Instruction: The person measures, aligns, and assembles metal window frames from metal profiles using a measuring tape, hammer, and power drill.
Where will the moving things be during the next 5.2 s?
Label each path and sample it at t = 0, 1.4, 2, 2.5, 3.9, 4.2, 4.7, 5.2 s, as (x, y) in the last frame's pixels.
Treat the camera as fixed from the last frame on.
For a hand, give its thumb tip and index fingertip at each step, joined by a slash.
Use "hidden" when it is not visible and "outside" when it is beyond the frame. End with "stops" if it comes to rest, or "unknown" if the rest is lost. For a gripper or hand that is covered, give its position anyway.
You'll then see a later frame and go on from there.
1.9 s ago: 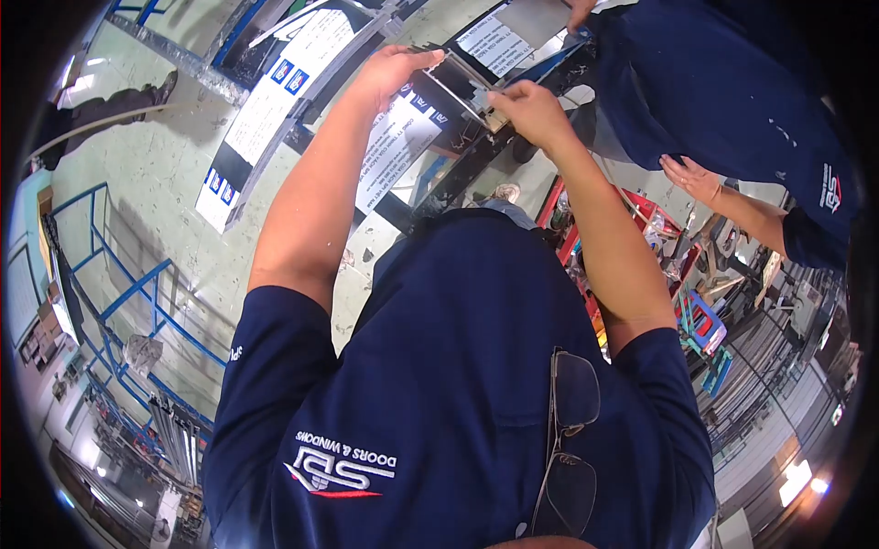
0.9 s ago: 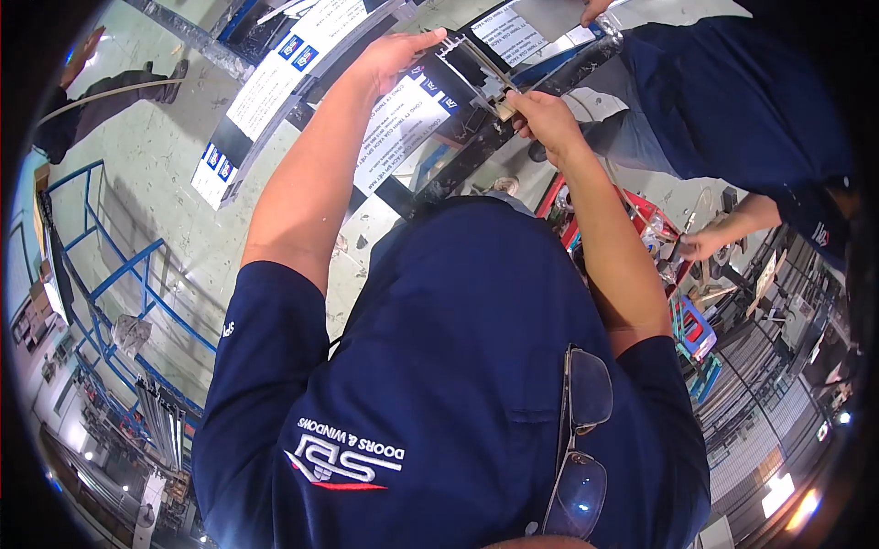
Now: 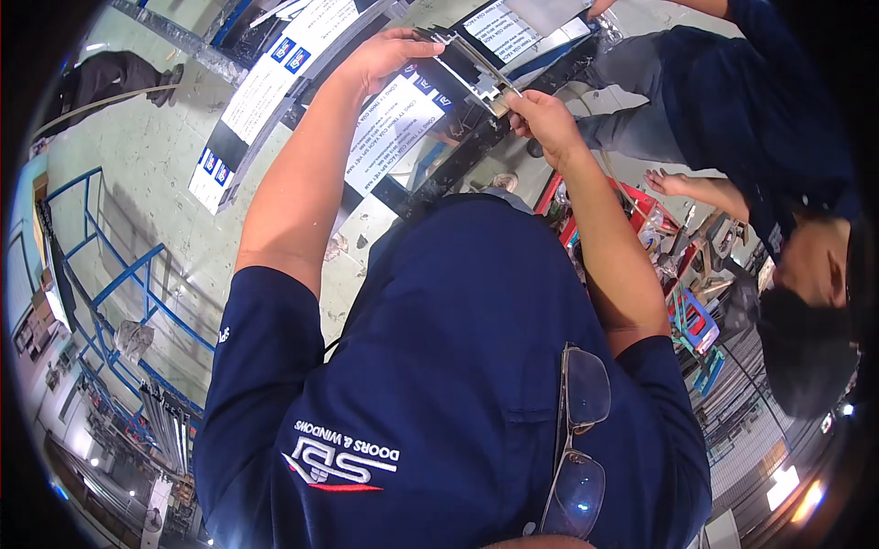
short aluminium profile offcut: (470, 70) (472, 68) (469, 63) (456, 54) (464, 65) stops
left hand: (442, 49)/(434, 44) (447, 56)/(422, 35) (451, 70)/(412, 39) (453, 70)/(414, 37) (555, 212)/(551, 191) (519, 258)/(521, 240) (414, 307)/(400, 300) (420, 206)/(406, 182)
right hand: (506, 95)/(509, 111) (504, 94)/(511, 113) (503, 92)/(526, 89) (466, 89)/(496, 68) (673, 293)/(676, 291) (679, 259)/(686, 246) (669, 242)/(669, 232) (668, 246)/(672, 240)

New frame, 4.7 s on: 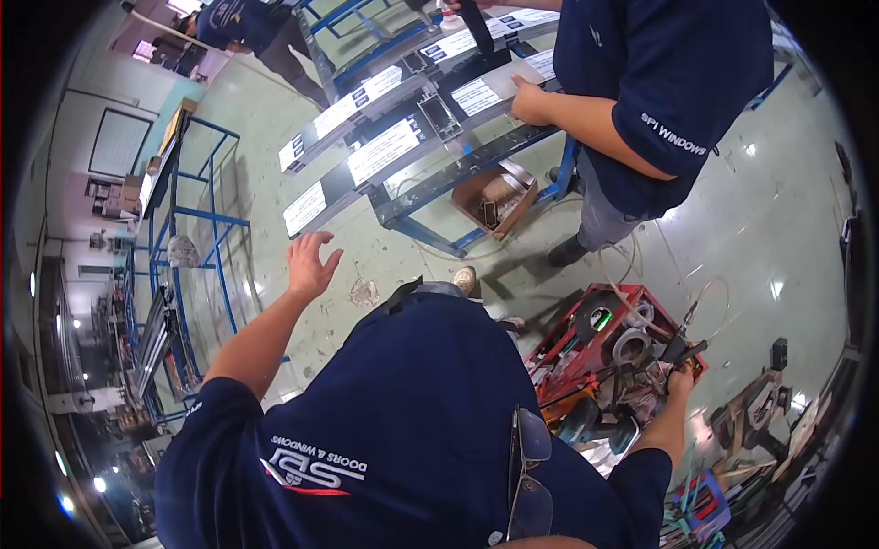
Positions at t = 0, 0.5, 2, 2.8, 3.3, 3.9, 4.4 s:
short aluminium profile offcut: (438, 114) (438, 114) (440, 120) (431, 110) (463, 132) stops
small grey metal plate: hidden (665, 382) (425, 105) (425, 103) hidden hidden (438, 107)
large grey metal plate: (511, 78) hidden hidden hidden (509, 81) (505, 145) (500, 196)
left hand: (337, 251)/(329, 235) (364, 171)/(359, 151) (427, 107)/(432, 114) (429, 107)/(424, 122) (427, 111)/(432, 119) (429, 110)/(429, 123) (426, 105)/(425, 123)
right hand: (675, 368)/(679, 358) (675, 374)/(681, 369) (418, 115)/(436, 93) (418, 114)/(431, 92) (507, 84)/(534, 83) (424, 86)/(424, 78) (512, 200)/(511, 202)

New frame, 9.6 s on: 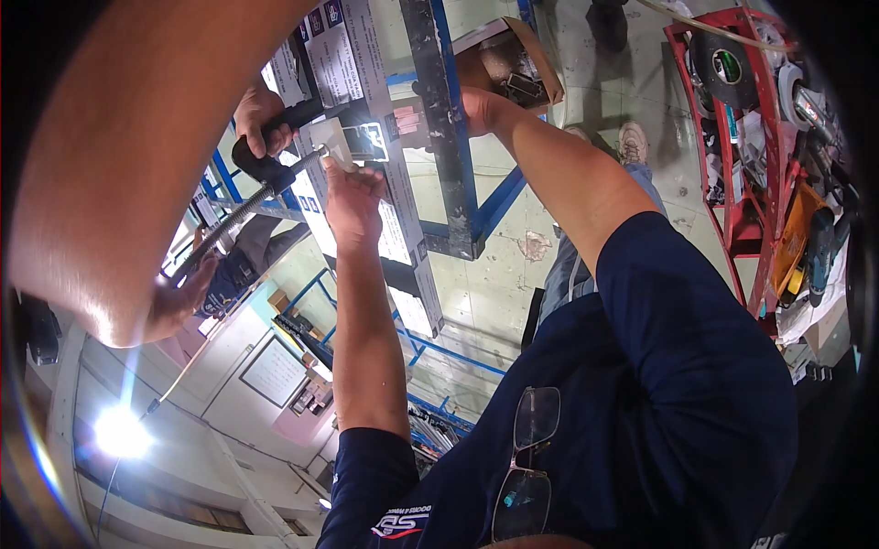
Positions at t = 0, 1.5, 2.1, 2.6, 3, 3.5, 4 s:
yellow tape measure: (799, 280) (799, 280) (799, 280) (799, 280) (799, 280) (790, 279) (791, 331)
left hand: (323, 162)/(353, 166) (325, 154)/(354, 154) (402, 300)/(371, 298) (427, 302)/(378, 292) (416, 298)/(403, 285) (589, 330)/(600, 328) (617, 404)/(618, 351)
right hand: (421, 92)/(409, 113) (701, 166)/(702, 173) (684, 217)/(689, 220) (545, 212)/(571, 204) (711, 269)/(714, 248) (787, 292)/(797, 285) (770, 354)/(788, 338)

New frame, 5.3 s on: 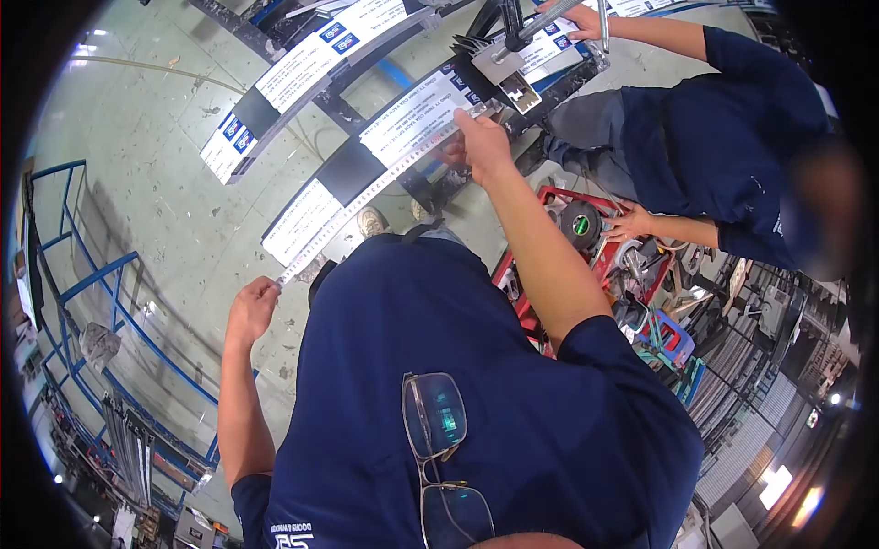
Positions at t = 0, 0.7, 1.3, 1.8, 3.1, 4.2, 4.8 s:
yellow tape measure: (268, 290) (269, 300) (270, 306) (263, 310) (263, 307) (265, 308) (242, 301)
left hand: (273, 288)/(273, 295) (285, 286)/(282, 297) (283, 281)/(286, 290) (285, 277)/(284, 291) (287, 272)/(288, 290) (286, 275)/(286, 290) (261, 267)/(260, 283)
right hand: (458, 111)/(455, 123) (469, 95)/(478, 113) (472, 89)/(477, 108) (472, 89)/(476, 107) (472, 88)/(479, 108) (473, 88)/(480, 108) (442, 79)/(442, 91)

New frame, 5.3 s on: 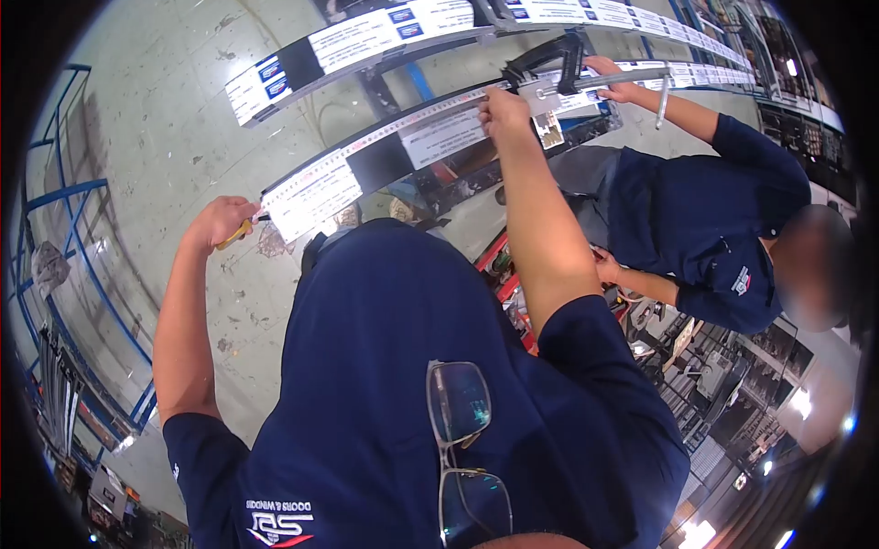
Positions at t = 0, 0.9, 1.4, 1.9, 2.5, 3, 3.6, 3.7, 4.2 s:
yellow tape measure: (235, 233) (236, 227) (238, 225) (233, 226) (233, 226) (229, 230) (429, 230) (482, 243) (557, 328)
left hand: (257, 211)/(249, 222) (258, 204)/(253, 216) (254, 208)/(256, 214) (258, 202)/(251, 219) (250, 228)/(252, 222) (252, 212)/(247, 224) (440, 260)/(454, 195) (476, 280)/(502, 216) (500, 296)/(499, 270)
right hand: (487, 86)/(486, 94) (488, 85)/(487, 95) (488, 85)/(487, 95) (489, 85)/(487, 94) (488, 84)/(490, 93) (482, 87)/(480, 96) (441, 234)/(435, 208) (480, 236)/(473, 212) (561, 319)/(565, 302)

